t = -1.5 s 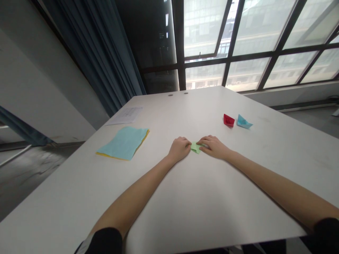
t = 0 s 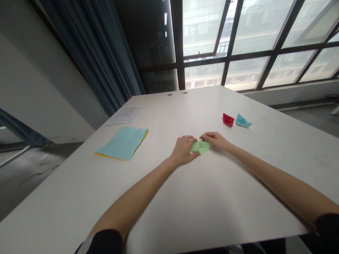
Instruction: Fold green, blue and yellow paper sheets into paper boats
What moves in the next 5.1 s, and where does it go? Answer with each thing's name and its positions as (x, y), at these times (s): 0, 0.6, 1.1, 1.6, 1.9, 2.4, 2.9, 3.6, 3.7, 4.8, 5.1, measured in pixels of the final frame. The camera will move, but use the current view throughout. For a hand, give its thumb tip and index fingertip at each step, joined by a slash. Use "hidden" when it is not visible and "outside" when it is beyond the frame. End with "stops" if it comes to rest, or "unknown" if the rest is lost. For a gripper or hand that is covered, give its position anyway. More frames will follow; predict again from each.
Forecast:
light green origami paper: (200, 147) (202, 148) (196, 138) (198, 141) (197, 142) (199, 142) (195, 140) (196, 139) (197, 141) (198, 149) (194, 146)
left hand: (198, 154)/(197, 142) (201, 156)/(199, 145) (194, 142)/(194, 137) (194, 144)/(194, 144) (192, 143)/(193, 142) (192, 145)/(198, 139) (185, 140)/(191, 137) (192, 145)/(196, 144) (192, 146)/(196, 146) (193, 143)/(196, 143) (190, 144)/(192, 142)
right hand: (203, 137)/(200, 140) (203, 143)/(201, 145) (201, 139)/(198, 138) (201, 141)/(197, 139) (202, 141)/(197, 138) (201, 139)/(199, 135) (202, 140)/(196, 134) (200, 137)/(200, 130) (200, 136)/(200, 131) (198, 140)/(196, 138) (201, 142)/(197, 141)

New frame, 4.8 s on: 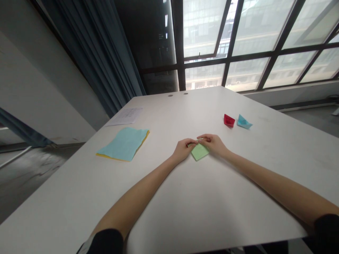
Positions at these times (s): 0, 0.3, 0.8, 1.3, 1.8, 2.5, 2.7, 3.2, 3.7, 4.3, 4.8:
light green origami paper: (199, 150) (196, 147) (195, 148) (196, 147) (197, 147) (198, 148) (198, 148) (196, 148) (197, 147) (196, 143) (198, 143)
left hand: (195, 144)/(198, 143) (192, 145)/(194, 143) (195, 155)/(192, 150) (195, 149)/(192, 152) (190, 145)/(194, 141) (194, 150)/(199, 148) (192, 149)/(198, 148) (184, 149)/(186, 152) (188, 147)/(191, 140) (190, 141)/(192, 141) (192, 143)/(192, 143)
right hand: (200, 141)/(197, 139) (203, 143)/(198, 142) (203, 147)/(197, 146) (203, 149)/(199, 147) (204, 145)/(199, 140) (205, 146)/(199, 146) (206, 147)/(200, 149) (209, 146)/(205, 150) (209, 146)/(205, 150) (209, 146)/(202, 145) (206, 142)/(204, 139)

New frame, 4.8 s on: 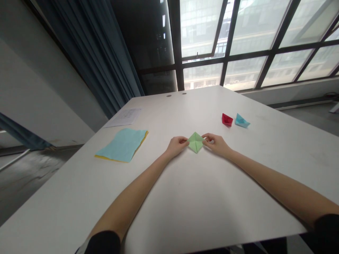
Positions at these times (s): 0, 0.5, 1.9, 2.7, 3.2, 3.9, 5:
light green origami paper: (195, 143) (196, 149) (195, 149) (193, 148) (195, 139) (192, 138) (195, 141)
left hand: (189, 143)/(190, 143) (187, 148)/(192, 148) (196, 152)/(188, 150) (196, 151)/(187, 144) (190, 141)/(187, 138) (196, 142)/(192, 143) (189, 141)/(194, 140)
right hand: (204, 142)/(202, 139) (205, 146)/(200, 145) (203, 147)/(203, 150) (200, 149)/(198, 147) (201, 143)/(203, 143) (197, 147)/(197, 141) (201, 141)/(198, 138)

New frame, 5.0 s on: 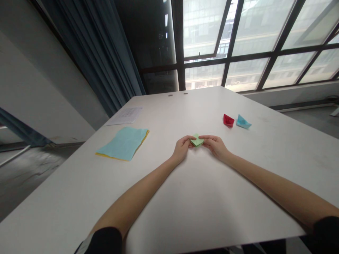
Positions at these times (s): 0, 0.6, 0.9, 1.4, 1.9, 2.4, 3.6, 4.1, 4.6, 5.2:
light green origami paper: (197, 141) (198, 140) (199, 141) (199, 141) (196, 142) (197, 143) (197, 147) stops
left hand: (191, 141)/(195, 140) (196, 146)/(192, 137) (196, 147)/(196, 142) (198, 146)/(198, 147) (194, 140)/(194, 141) (196, 141)/(196, 139) (192, 142)/(194, 142) (192, 145)/(194, 145) (195, 145)/(195, 146) (196, 146)/(197, 146)
right hand: (203, 141)/(200, 138) (202, 140)/(202, 136) (203, 139)/(201, 138) (202, 139)/(201, 138) (199, 143)/(198, 144) (200, 142)/(198, 140) (204, 142)/(201, 142) (203, 144)/(200, 145) stops

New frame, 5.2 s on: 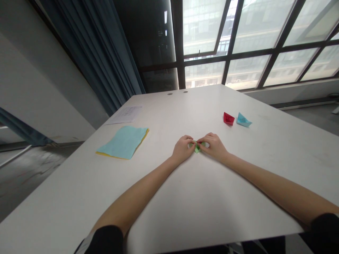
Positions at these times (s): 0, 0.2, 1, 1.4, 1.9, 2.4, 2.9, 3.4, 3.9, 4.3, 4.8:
light green origami paper: (198, 147) (198, 146) (197, 135) (194, 138) (197, 145) (199, 143) (201, 143) (197, 140) (195, 137) (196, 139) (197, 143)
left hand: (195, 145)/(197, 145) (196, 145)/(197, 142) (196, 140)/(193, 134) (195, 139)/(193, 136) (200, 144)/(198, 142) (200, 142)/(198, 145) (200, 143)/(198, 145) (195, 139)/(194, 142) (194, 137)/(193, 139) (190, 135)/(188, 132) (191, 138)/(189, 139)
right hand: (200, 145)/(197, 144) (200, 145)/(198, 144) (201, 137)/(201, 137) (198, 140)/(198, 140) (199, 139)/(198, 137) (200, 137)/(200, 137) (203, 133)/(202, 138) (201, 136)/(200, 137) (199, 139)/(199, 140) (201, 140)/(201, 142) (204, 144)/(203, 146)

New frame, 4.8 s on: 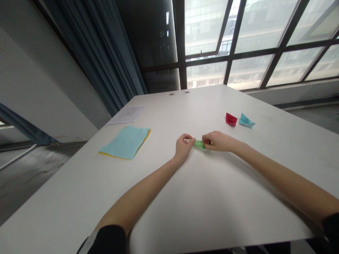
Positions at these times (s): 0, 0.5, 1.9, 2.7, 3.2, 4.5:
light green origami paper: (200, 144) (200, 149) (202, 146) (204, 145) (209, 137) (244, 133)
right hand: (207, 145)/(206, 147) (207, 148)/(202, 147) (206, 151)/(201, 146) (210, 142)/(206, 143) (215, 135)/(213, 136) (230, 125)/(230, 124)

